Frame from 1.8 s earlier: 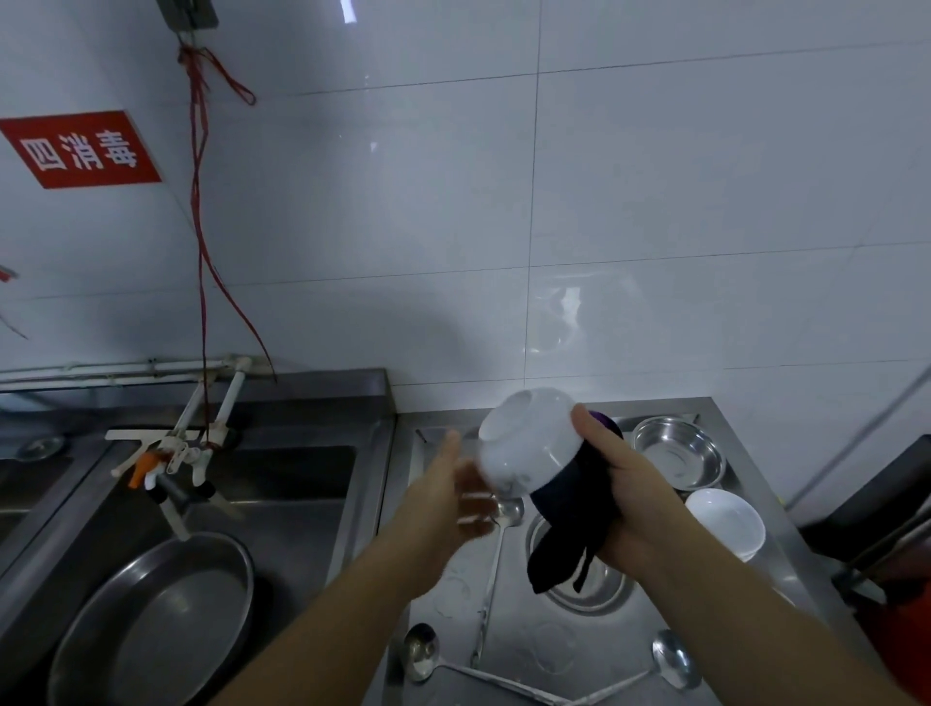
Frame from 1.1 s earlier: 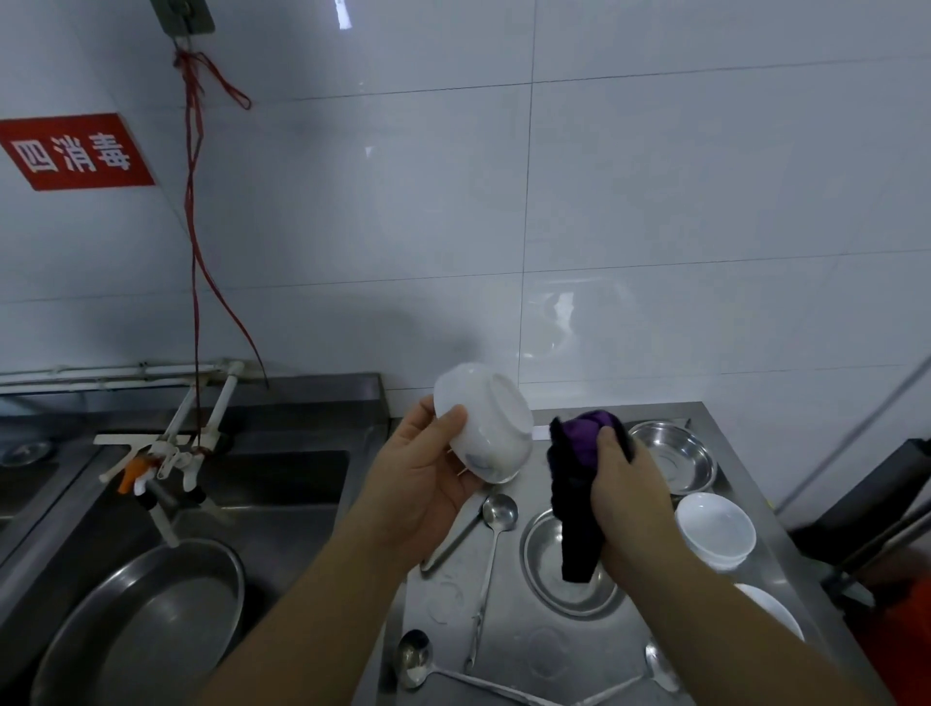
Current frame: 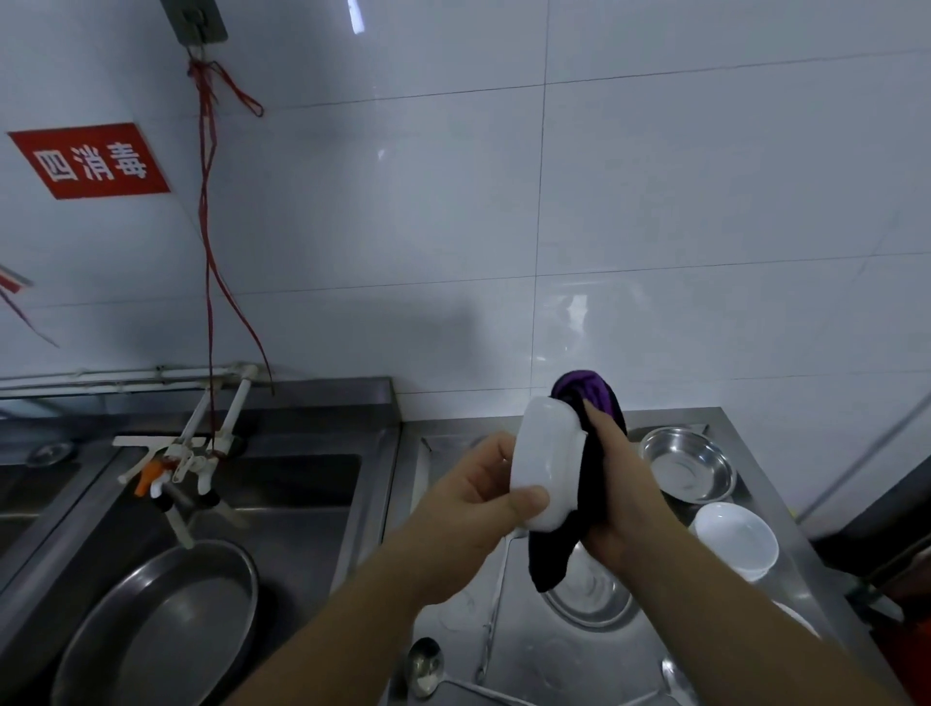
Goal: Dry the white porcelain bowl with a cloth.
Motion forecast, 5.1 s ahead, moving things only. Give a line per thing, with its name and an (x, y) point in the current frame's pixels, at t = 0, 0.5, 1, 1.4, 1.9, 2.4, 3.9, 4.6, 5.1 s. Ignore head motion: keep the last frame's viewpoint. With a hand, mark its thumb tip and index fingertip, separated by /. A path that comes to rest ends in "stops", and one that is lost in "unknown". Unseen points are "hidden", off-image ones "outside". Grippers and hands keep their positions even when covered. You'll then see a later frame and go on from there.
white porcelain bowl: (548, 460) (546, 441) (546, 452) (551, 440) (530, 470) (534, 513) outside (792, 655) (786, 644)
dark purple cloth: (580, 475) (583, 471) (578, 489) (574, 496) (565, 531) (538, 609) outside (874, 692) (865, 674)
left hand: (547, 490)/(550, 461) (535, 458)/(548, 423) (530, 466)/(548, 443) (555, 502)/(575, 478) (533, 538)/(541, 502) (483, 506)/(486, 452) (834, 674)/(831, 673) (739, 626)/(745, 624) (735, 617)/(747, 621)
right hand: (574, 402)/(534, 424) (575, 390)/(546, 411) (574, 413)/(547, 426) (570, 427)/(549, 436) (557, 426)/(560, 431) (571, 496)/(545, 503) outside (856, 665)/(885, 656) (845, 650)/(871, 645)

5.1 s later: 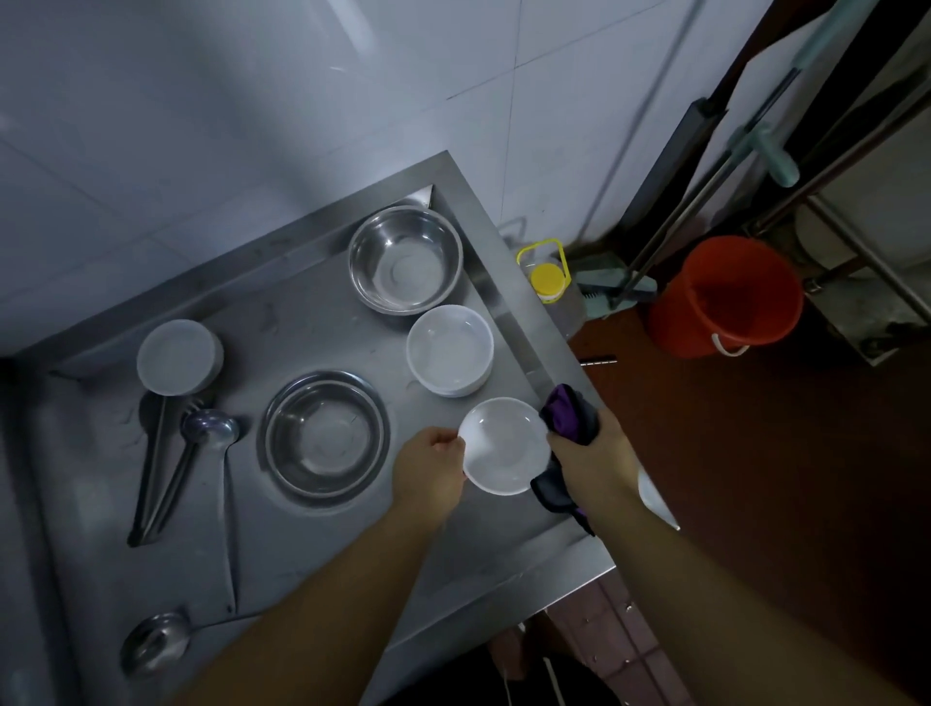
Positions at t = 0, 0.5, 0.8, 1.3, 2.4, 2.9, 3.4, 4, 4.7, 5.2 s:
white porcelain bowl: (180, 358) (180, 358) (180, 358) (180, 358) (188, 357) (104, 359) outside outside outside hidden
dark purple cloth: (564, 451) (559, 458) (446, 483) (249, 473) (249, 382) (199, 407) outside outside outside outside
left hand: (454, 443)/(467, 441) (401, 501)/(395, 492) (285, 568)/(284, 555) (147, 548)/(151, 529) (159, 366)/(164, 368) (86, 370)/(91, 372) outside outside unknown
right hand: (550, 433)/(571, 419) (544, 453)/(559, 440) (430, 475)/(443, 464) (243, 471)/(238, 449) (229, 363)/(246, 357) (162, 360)/(209, 360) outside outside outside outside

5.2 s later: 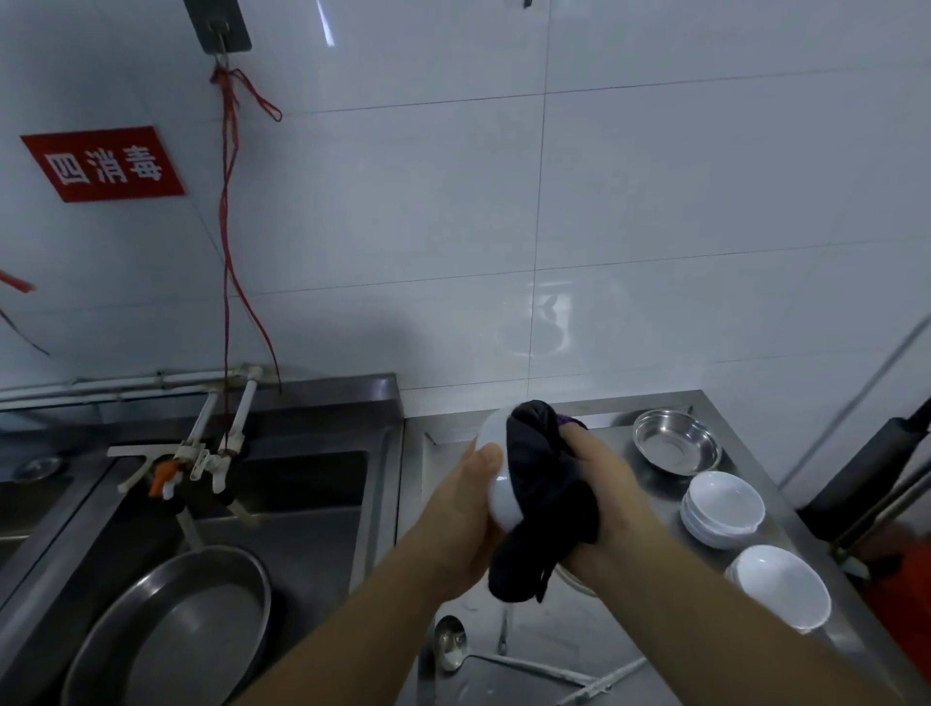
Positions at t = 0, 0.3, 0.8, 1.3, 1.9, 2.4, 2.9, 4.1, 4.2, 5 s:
white porcelain bowl: (502, 469) (528, 457) (555, 459) (552, 438) (551, 432) (507, 408) (518, 451) (558, 393) (568, 386) (558, 384)
dark purple cloth: (543, 499) (562, 481) (589, 475) (622, 498) (588, 484) (577, 498) (530, 417) (580, 450) (572, 462) (568, 461)
left hand: (516, 446)/(541, 445) (528, 426)/(540, 424) (550, 413)/(585, 428) (564, 404)/(558, 415) (553, 413)/(521, 382) (465, 414)/(483, 407) (515, 422)/(523, 405) (552, 394)/(557, 396) (561, 414)/(568, 408) (569, 427)/(583, 414)
right hand: (542, 424)/(511, 437) (543, 449)/(533, 447) (556, 425)/(555, 433) (558, 434)/(563, 459) (568, 386)/(537, 407) (589, 403)/(553, 432) (520, 426)/(507, 387) (569, 361)/(551, 382) (569, 366)/(557, 390) (576, 391)/(561, 392)

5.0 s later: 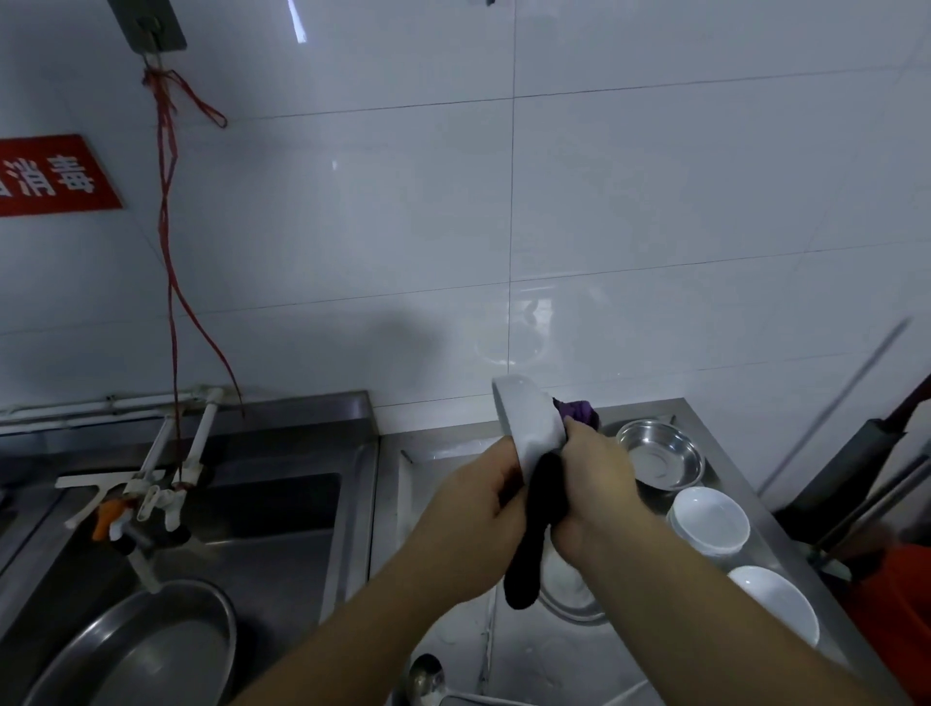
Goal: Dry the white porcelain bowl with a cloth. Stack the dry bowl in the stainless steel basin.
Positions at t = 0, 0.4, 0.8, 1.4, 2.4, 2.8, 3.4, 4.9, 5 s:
white porcelain bowl: (528, 426) (542, 456) (527, 488) (606, 555) (784, 560) (776, 600) stops
dark purple cloth: (543, 507) (569, 513) (556, 581) (624, 674) (860, 607) (848, 634) (848, 631) outside outside
long steel ladle: (630, 691) (630, 691) (630, 691) (630, 691) (630, 691) hidden hidden (617, 649) (589, 654)
left hand: (541, 474)/(557, 458) (547, 503)/(552, 511) (536, 537)/(531, 546) (547, 540)/(563, 546) (746, 550)/(739, 543) (732, 590)/(731, 579) (734, 599)/(723, 590) outside/(568, 703) outside
right hand: (550, 427)/(534, 428) (587, 432)/(569, 426) (532, 470)/(547, 472) (653, 539)/(620, 556) (840, 565)/(855, 555) (833, 603)/(839, 587) (842, 609)/(849, 604) outside outside

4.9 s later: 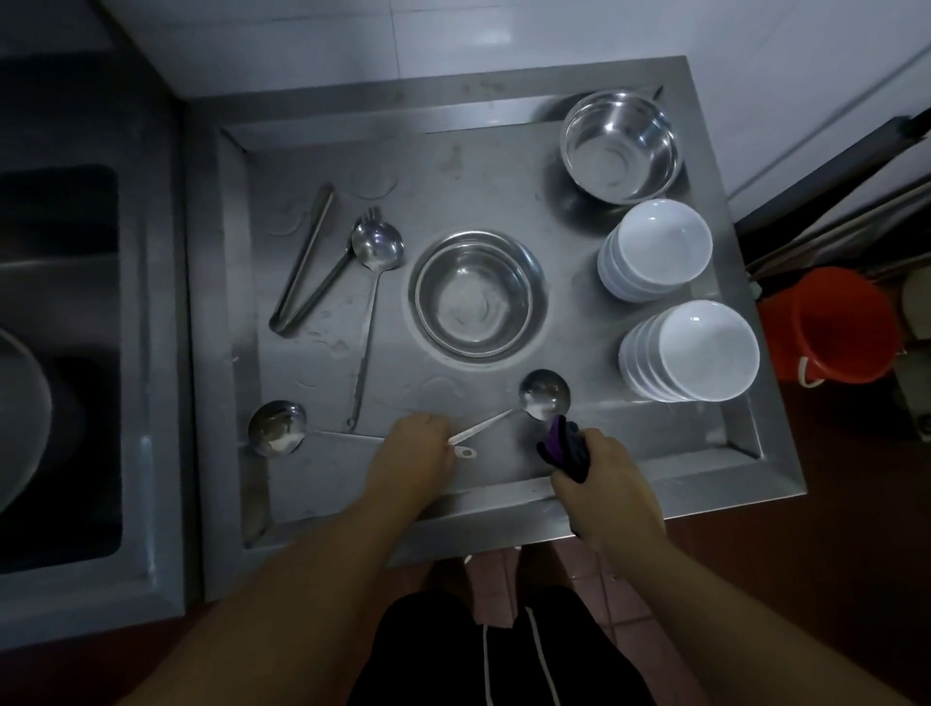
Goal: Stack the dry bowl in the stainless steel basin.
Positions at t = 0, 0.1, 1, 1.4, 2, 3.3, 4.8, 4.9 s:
white porcelain bowl: (707, 351) (707, 351) (707, 351) (707, 351) (707, 351) (756, 320) (642, 103) (645, 104)
dark purple cloth: (564, 450) (559, 447) (494, 471) (482, 456) stops
stack of white bowls: (687, 354) (687, 354) (687, 354) (687, 354) (687, 354) (735, 329) (623, 132) (625, 132)
long steel ladle: (492, 421) (460, 419) (361, 429) (353, 436) (341, 449) stops
left hand: (448, 442)/(445, 435) (410, 446)/(412, 444) (327, 463)/(328, 454) (449, 412)/(448, 396) (666, 349)/(633, 345) (700, 300)/(702, 321) (592, 85)/(601, 127) (595, 85)/(600, 131)
right hand: (559, 475)/(569, 460) (550, 473)/(562, 459) (500, 484)/(509, 432) (609, 445)/(618, 401) (789, 332)/(782, 314) (788, 269)/(754, 309) (682, 71)/(652, 122) (686, 74)/(654, 118)

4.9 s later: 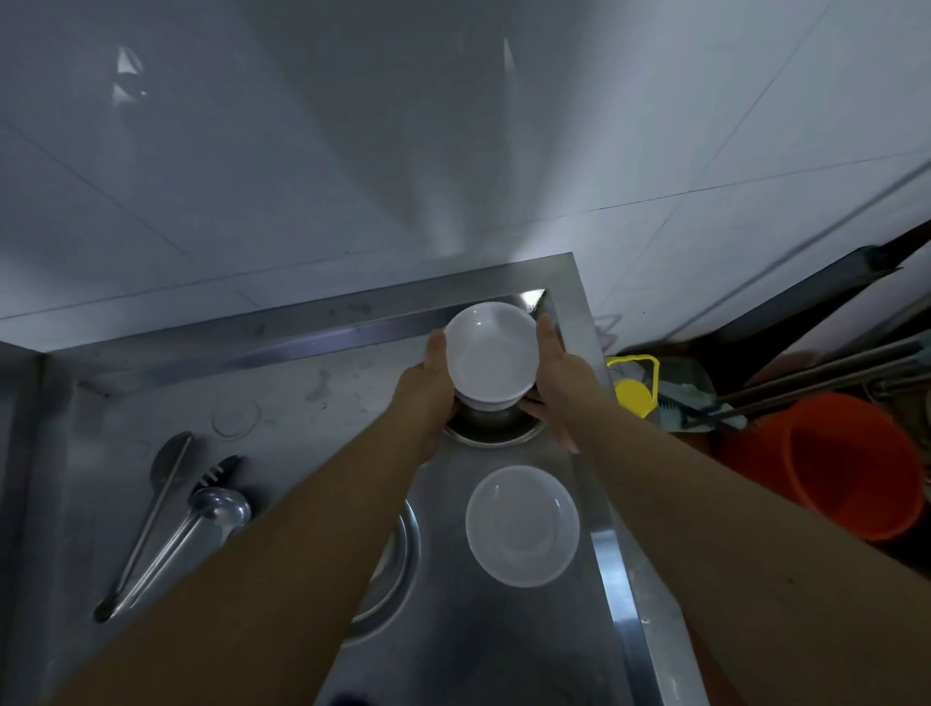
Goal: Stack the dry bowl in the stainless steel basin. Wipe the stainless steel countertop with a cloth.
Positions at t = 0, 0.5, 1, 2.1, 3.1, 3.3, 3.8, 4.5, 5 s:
dark purple cloth: (349, 700) (349, 700) (349, 700) (349, 700) (349, 700) outside outside (383, 676) outside
stack of white bowls: (522, 525) (521, 523) (521, 532) (490, 327) (492, 355) stops
left hand: (439, 329)/(460, 365) (456, 493)/(477, 501) (464, 524)/(490, 526) (432, 308)/(442, 332) outside outside outside outside outside
right hand: (538, 313)/(519, 346) (566, 463)/(551, 470) (575, 486)/(546, 494) (554, 277)/(538, 308) outside outside outside outside outside

